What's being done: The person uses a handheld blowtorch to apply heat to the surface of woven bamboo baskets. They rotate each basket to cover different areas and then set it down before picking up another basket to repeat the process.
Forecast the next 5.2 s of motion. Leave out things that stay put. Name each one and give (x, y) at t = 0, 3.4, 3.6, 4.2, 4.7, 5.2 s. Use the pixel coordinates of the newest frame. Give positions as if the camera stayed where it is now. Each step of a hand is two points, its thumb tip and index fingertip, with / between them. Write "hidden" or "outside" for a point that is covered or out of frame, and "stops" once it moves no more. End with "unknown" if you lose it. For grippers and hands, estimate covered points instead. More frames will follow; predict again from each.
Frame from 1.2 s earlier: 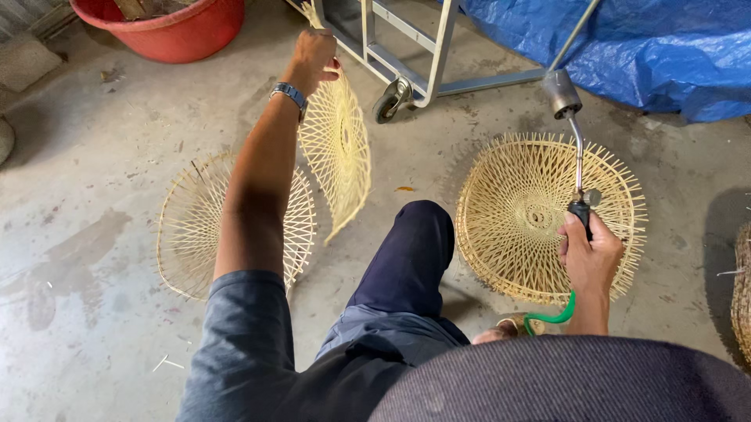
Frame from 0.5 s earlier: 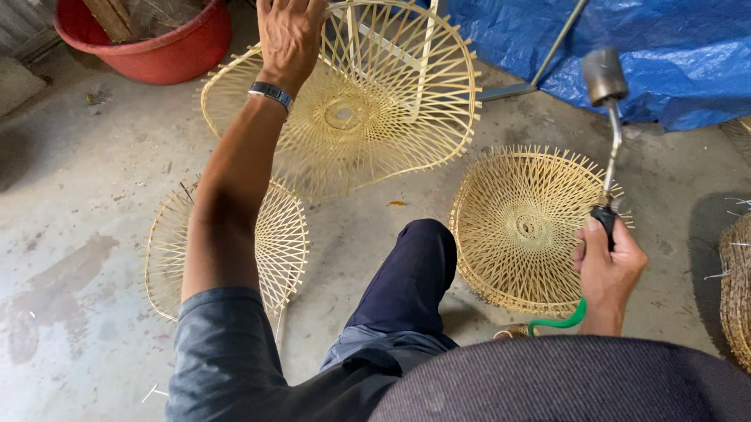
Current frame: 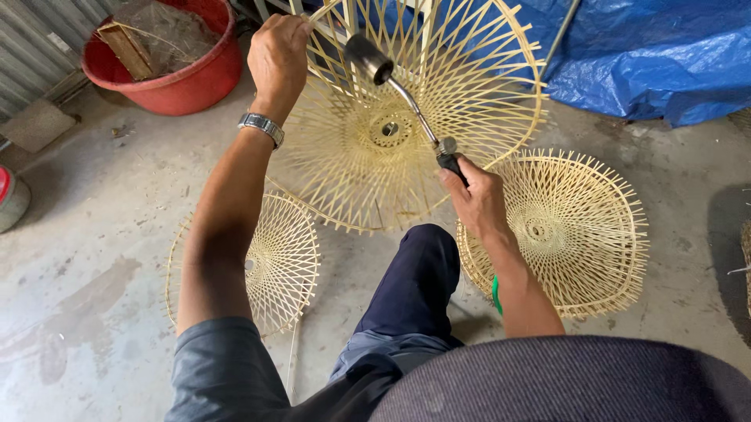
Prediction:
handheld gas blowtorch: (417, 111) (488, 165) (495, 147) (519, 149) (575, 146) (586, 113)
woven bamboo basket: (390, 129) hidden (413, 36) (424, 43) (414, 56) (418, 74)
right hand: (444, 169)/(446, 159) (495, 203)/(492, 211) (494, 193)/(491, 199) (507, 200)/(501, 206) (550, 199)/(543, 199) (566, 185)/(566, 173)

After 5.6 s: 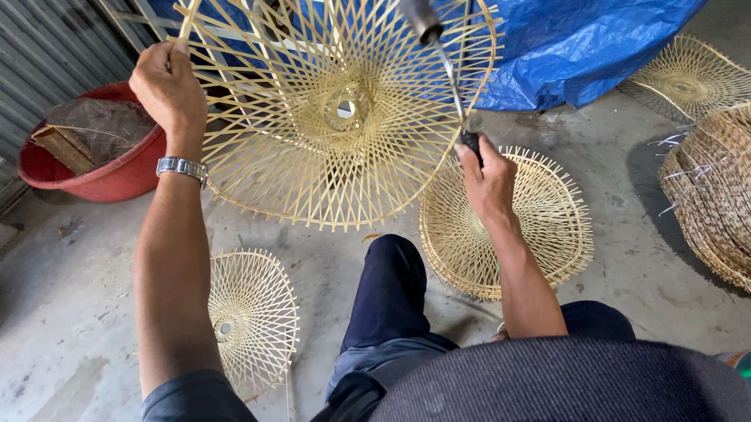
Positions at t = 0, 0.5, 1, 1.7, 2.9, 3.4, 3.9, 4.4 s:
handheld gas blowtorch: (452, 80) (416, 99) (411, 111) (349, 153) (473, 93) (484, 87) (353, 126) (415, 189)
woven bamboo basket: (346, 109) (353, 116) (357, 111) (379, 70) (352, 98) (366, 95) (380, 88) (338, 80)
left hand: (178, 44)/(178, 49) (202, 47)/(201, 57) (208, 46)/(206, 55) (222, 52)/(218, 72) (200, 66)/(202, 72) (221, 68)/(222, 73) (233, 68)/(234, 76) (168, 97)/(173, 112)
right hand: (460, 149)/(459, 144) (438, 156)/(438, 148) (431, 175)/(431, 172) (390, 208)/(389, 203) (471, 160)/(469, 159) (472, 155)/(469, 151) (402, 178)/(400, 171) (449, 220)/(451, 218)

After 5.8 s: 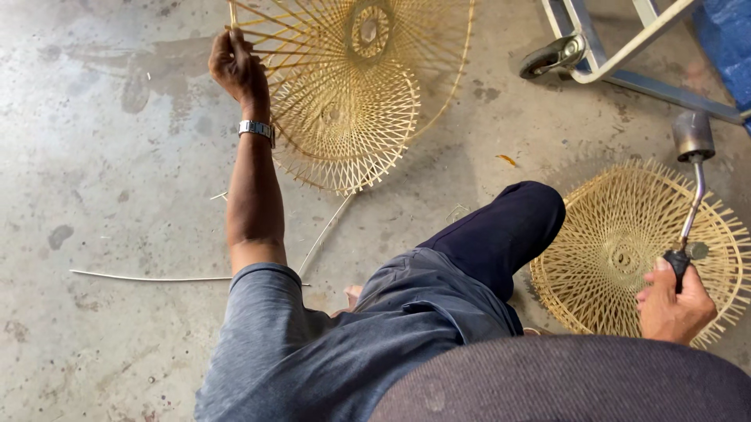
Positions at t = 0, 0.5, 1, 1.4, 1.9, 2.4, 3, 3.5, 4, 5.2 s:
handheld gas blowtorch: (699, 193) (691, 188) (675, 179) (669, 151) (680, 143) (679, 215) (684, 150) (669, 161) (657, 164) (706, 184)
woven bamboo basket: (368, 30) (339, 69) (347, 112) (347, 112) (341, 111) (342, 110) (335, 97) (325, 80) (334, 87) (344, 77)
left hand: (231, 29)/(245, 42) (236, 96)/(246, 99) (300, 123)/(273, 122) (354, 173)/(351, 189) (362, 173)/(356, 184) (355, 163)/(354, 171) (342, 121)/(336, 126) (325, 98)/(321, 102) (332, 122)/(326, 123) (412, 179)/(404, 174)
right hand: (662, 264)/(652, 266) (660, 259)/(656, 265) (640, 245)/(639, 249) (639, 224)/(639, 230) (654, 225)/(651, 237) (660, 226)/(673, 228) (658, 234)/(663, 244) (645, 239)/(653, 246) (636, 238)/(644, 245) (664, 261)/(654, 265)

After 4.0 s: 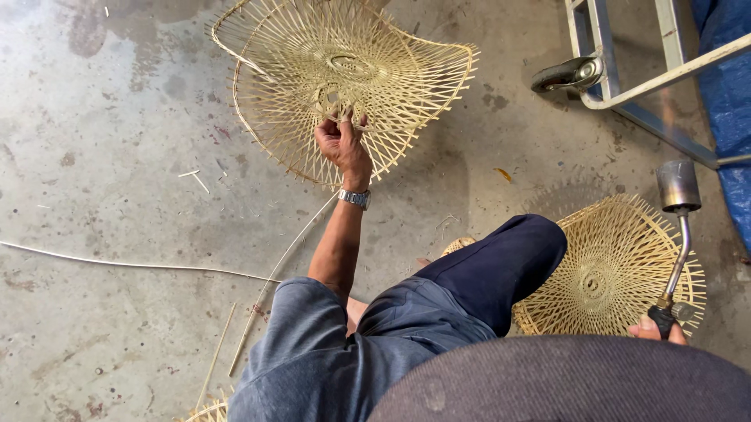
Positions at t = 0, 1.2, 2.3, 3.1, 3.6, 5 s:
handheld gas blowtorch: (684, 244) outside outside outside outside outside
woven bamboo basket: (350, 66) (357, 49) stops
woven bamboo basket: (593, 284) (593, 284) (593, 284) (593, 284) (586, 295) (592, 300)
left hand: (343, 115)/(335, 114) (416, 192)/(407, 182) (580, 280)/(576, 266) (626, 240)/(620, 223) (625, 242)/(616, 239) (637, 284)/(654, 269)
right hand: (644, 316)/(646, 321) (692, 371)/(675, 368) outside outside outside outside

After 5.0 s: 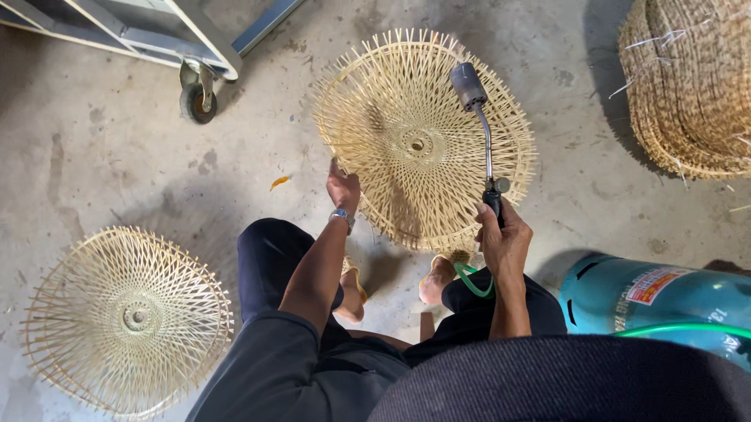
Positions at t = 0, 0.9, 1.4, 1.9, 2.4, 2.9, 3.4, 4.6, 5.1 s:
handheld gas blowtorch: (487, 138) (542, 132) (547, 130) (564, 144) (553, 151) (556, 132) (560, 126) (528, 130) (357, 140)
woven bamboo basket: (417, 145) (395, 137) (402, 133) (382, 135) (391, 121) (390, 116) (391, 119) (305, 46) (271, 104)
left hand: (351, 171)/(341, 152) (320, 134)/(309, 121) (341, 132)/(330, 105) (374, 204)/(375, 189) (417, 216)/(417, 205) (429, 203)/(436, 186) (430, 202)/(434, 183) outside (29, 53)/(27, 34)
right hand: (482, 203)/(481, 201) (521, 198)/(520, 190) (526, 195)/(523, 191) (541, 193)/(536, 194) (537, 188)/(536, 183) (538, 182)/(540, 178) (539, 184)/(540, 179) (513, 196)/(512, 187) (402, 235)/(406, 219)

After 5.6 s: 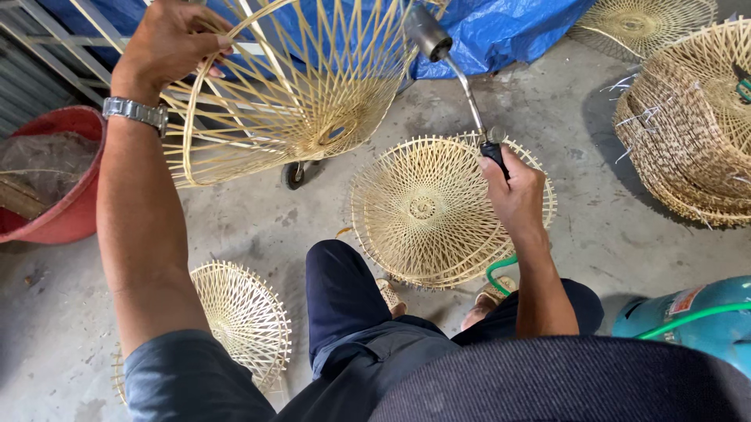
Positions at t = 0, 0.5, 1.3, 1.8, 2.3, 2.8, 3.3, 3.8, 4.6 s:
handheld gas blowtorch: (467, 91) (458, 88) (421, 89) (420, 86) (405, 105) (403, 118) (409, 88) (397, 131) (382, 138)
woven bamboo basket: (334, 132) (322, 147) (280, 166) (267, 159) (263, 150) (260, 133) (261, 135) (261, 126) (260, 123)
left hand: (227, 39)/(230, 33) (199, 62)/(202, 51) (92, 97)/(93, 87) (9, 98)/(7, 91) outside outside outside outside outside
right hand: (484, 159)/(488, 152) (484, 157)/(491, 149) (450, 155)/(449, 151) (440, 145)/(439, 137) (427, 152)/(428, 161) (423, 164)/(420, 167) (427, 142)/(422, 141) (421, 176)/(419, 174) (403, 187)/(404, 189)

